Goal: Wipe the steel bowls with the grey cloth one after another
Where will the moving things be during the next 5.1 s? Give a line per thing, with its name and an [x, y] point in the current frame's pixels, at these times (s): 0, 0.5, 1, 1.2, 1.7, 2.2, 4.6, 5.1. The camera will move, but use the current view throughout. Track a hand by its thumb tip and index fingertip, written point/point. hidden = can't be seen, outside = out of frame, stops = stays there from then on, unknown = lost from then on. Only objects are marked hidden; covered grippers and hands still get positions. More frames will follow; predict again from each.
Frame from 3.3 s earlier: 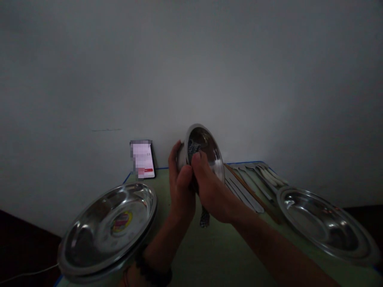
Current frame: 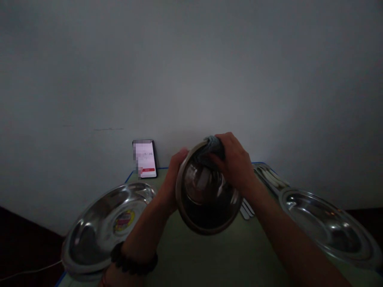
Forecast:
small steel bowl: [208, 188] [207, 167] [205, 179] [198, 163] [179, 149] [175, 145] [184, 154] [208, 166]
grey cloth: [209, 149] [223, 145] [218, 145] [220, 148] [181, 179] [180, 187] [205, 170] [209, 162]
left hand: [185, 148]/[201, 156] [192, 157]/[192, 138] [192, 156]/[199, 150] [178, 149]/[184, 149] [161, 148]/[162, 139] [156, 148]/[159, 145] [167, 141]/[174, 140] [188, 152]/[195, 147]
right hand: [209, 151]/[213, 142] [222, 141]/[227, 138] [216, 143]/[219, 144] [220, 140]/[220, 143] [180, 180]/[180, 164] [178, 181]/[175, 171] [198, 178]/[191, 170] [184, 175]/[182, 156]

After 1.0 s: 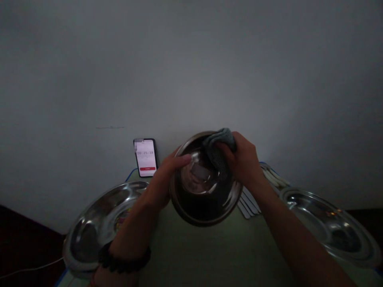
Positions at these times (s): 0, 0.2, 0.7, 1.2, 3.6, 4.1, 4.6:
small steel bowl: [205, 179] [198, 163] [179, 148] [176, 144] [184, 153] [209, 165] [192, 161]
grey cloth: [218, 145] [221, 147] [181, 179] [180, 186] [206, 169] [212, 161] [197, 177]
left hand: [193, 156]/[199, 149] [179, 148]/[184, 149] [162, 147]/[163, 138] [156, 147]/[159, 144] [167, 140]/[174, 139] [188, 152]/[195, 147] [176, 147]/[180, 147]
right hand: [216, 143]/[220, 144] [221, 139]/[221, 142] [180, 179]/[180, 164] [178, 180]/[175, 171] [198, 177]/[192, 169] [184, 175]/[183, 155] [189, 202]/[176, 187]

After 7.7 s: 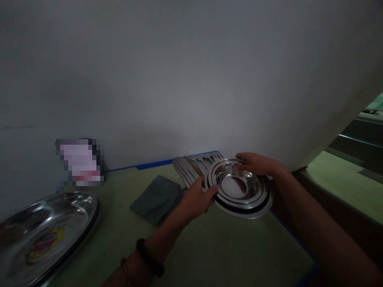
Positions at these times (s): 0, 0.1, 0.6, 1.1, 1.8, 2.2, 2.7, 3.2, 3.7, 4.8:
small steel bowl: [238, 184] [244, 185] [248, 191] [234, 197] stops
grey cloth: [157, 199] [157, 199] [157, 199] [132, 217] [140, 214] [142, 200] [111, 183] [112, 187] [129, 173] [153, 162]
steel bowl with yellow sticker: [41, 238] [41, 238] [41, 238] [20, 265] [28, 260] [51, 204] [86, 242] [115, 227] [134, 197] [138, 165]
stack of steel bowls: [241, 194] [248, 194] [250, 198] [235, 201] stops
left hand: [216, 183]/[213, 182] [223, 185]/[220, 184] [199, 190]/[198, 188] [81, 211]/[59, 233] [65, 218]/[54, 225] [38, 204]/[55, 202] [63, 194]/[65, 208] [79, 187]/[78, 198] [111, 179]/[119, 175] [112, 160]/[113, 162]
right hand: [234, 167]/[233, 163] [242, 169]/[241, 166] [225, 169]/[224, 158] [144, 198]/[147, 188] [152, 199]/[151, 184] [157, 180]/[157, 176] [139, 169]/[148, 167] [134, 178]/[136, 165] [147, 164]/[150, 163] [159, 154]/[160, 151]

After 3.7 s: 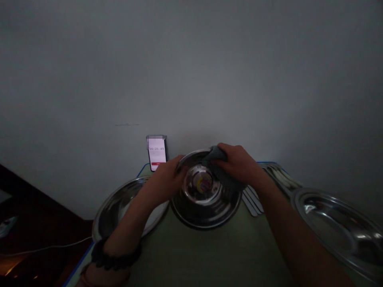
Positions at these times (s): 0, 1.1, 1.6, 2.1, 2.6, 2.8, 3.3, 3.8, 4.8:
grey cloth: [220, 165] [232, 159] [222, 154] [225, 148] [217, 154] [217, 151] [229, 150] [223, 143] [219, 146]
steel bowl with yellow sticker: [206, 188] [208, 159] [210, 182] [207, 141] [210, 184] [211, 184] [205, 153] [210, 171] [210, 177]
left hand: [191, 167]/[193, 166] [193, 151]/[189, 153] [200, 164]/[192, 179] [196, 146]/[192, 135] [202, 166]/[199, 177] [202, 165]/[196, 180] [190, 148]/[191, 146] [197, 157]/[197, 164] [197, 162]/[196, 173]
right hand: [214, 160]/[216, 159] [222, 152]/[222, 150] [218, 158]/[216, 155] [222, 146]/[228, 139] [216, 159]/[212, 155] [210, 157]/[213, 151] [222, 145]/[223, 145] [218, 149]/[218, 147] [216, 153]/[218, 150]

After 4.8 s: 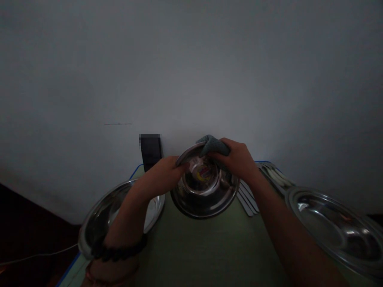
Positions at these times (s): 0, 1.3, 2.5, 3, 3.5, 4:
grey cloth: [213, 147] [216, 151] [218, 144] [219, 147] [214, 146] [234, 137]
steel bowl with yellow sticker: [204, 179] [208, 181] [200, 158] [201, 158] [200, 175] [190, 159]
right hand: [210, 153]/[213, 150] [212, 155]/[218, 158] [216, 146]/[219, 144] [219, 144]/[219, 144] [213, 144]/[213, 146] [246, 129]/[237, 120]

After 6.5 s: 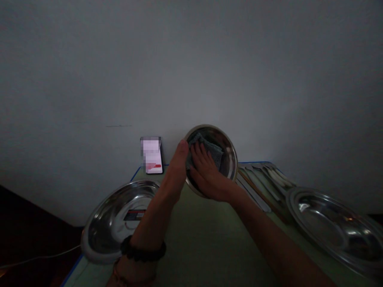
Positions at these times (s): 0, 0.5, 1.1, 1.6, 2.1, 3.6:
grey cloth: [209, 155] [179, 169] [217, 169] [221, 153] [219, 174] [240, 153]
steel bowl with yellow sticker: hidden [182, 145] [197, 164] [208, 187] [205, 192] [206, 160]
right hand: [188, 168]/[189, 146] [177, 185]/[166, 166] [219, 177]/[213, 178] [215, 160]/[216, 166] [209, 164]/[213, 160] [240, 128]/[233, 147]

